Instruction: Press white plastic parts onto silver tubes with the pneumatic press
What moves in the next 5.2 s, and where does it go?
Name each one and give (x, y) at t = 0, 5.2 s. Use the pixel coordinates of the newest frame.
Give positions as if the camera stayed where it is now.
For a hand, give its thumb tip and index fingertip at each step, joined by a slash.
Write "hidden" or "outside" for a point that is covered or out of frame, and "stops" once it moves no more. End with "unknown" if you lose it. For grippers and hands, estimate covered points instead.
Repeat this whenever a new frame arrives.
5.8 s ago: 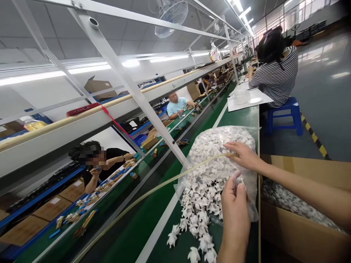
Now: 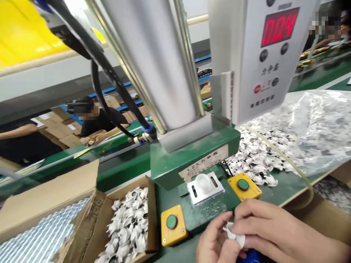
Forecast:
left hand: (231, 243)/(227, 213) (64, 236)/(91, 227)
right hand: (246, 241)/(233, 241) (176, 243)/(173, 238)

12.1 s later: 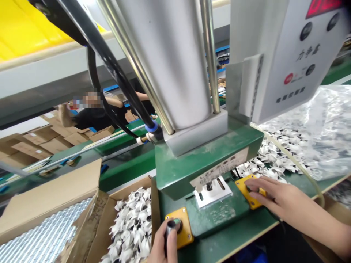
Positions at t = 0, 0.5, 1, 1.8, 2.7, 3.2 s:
stack of silver tubes: hidden hidden outside hidden (214, 201) (186, 244)
white plastic part: hidden (215, 179) (200, 200) hidden hidden hidden
right hand: (253, 192)/(245, 185) (207, 183)/(209, 178) (203, 206)/(203, 209) (260, 192)/(250, 187) (249, 156)/(244, 151) (211, 183)/(202, 183)

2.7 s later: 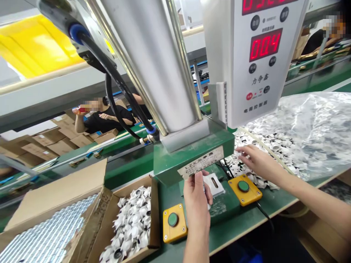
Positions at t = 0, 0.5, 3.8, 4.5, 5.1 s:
stack of silver tubes: (205, 196) (179, 232) (196, 205) (199, 197) (172, 237)
left hand: (199, 170)/(205, 175) (168, 206)/(180, 203) (193, 182)/(196, 180) (191, 174)/(197, 179) (161, 211)/(171, 211)
right hand: (240, 157)/(236, 153) (204, 181)/(196, 181) (235, 154)/(229, 155) (224, 173)/(215, 169) (208, 181)/(202, 184)

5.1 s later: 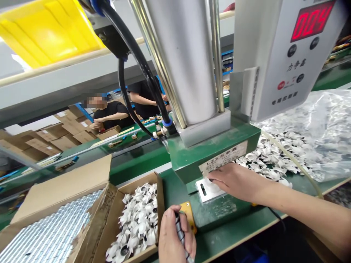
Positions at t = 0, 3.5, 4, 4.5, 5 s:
stack of silver tubes: (182, 235) hidden hidden (206, 196) (217, 189)
right hand: (218, 179)/(211, 181) (246, 169)/(235, 163) (201, 156)/(201, 160) (260, 155)/(250, 159) (257, 156)/(252, 158)

